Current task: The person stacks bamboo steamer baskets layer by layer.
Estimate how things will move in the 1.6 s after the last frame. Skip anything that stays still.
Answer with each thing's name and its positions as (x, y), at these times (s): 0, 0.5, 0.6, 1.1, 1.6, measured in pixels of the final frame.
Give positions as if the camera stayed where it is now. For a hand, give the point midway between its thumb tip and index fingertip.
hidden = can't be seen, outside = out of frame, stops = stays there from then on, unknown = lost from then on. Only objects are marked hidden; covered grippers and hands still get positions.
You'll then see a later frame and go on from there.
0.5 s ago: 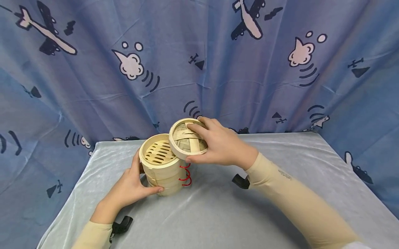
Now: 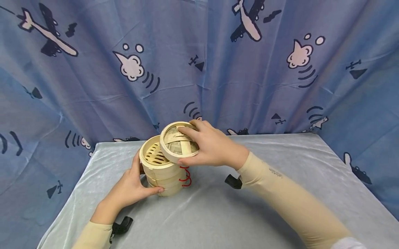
round woven bamboo steamer lid: (180, 142) (169, 144) (168, 144) (159, 145) (157, 146)
right hand: (185, 145) (175, 147) (173, 148) (165, 149) (163, 150)

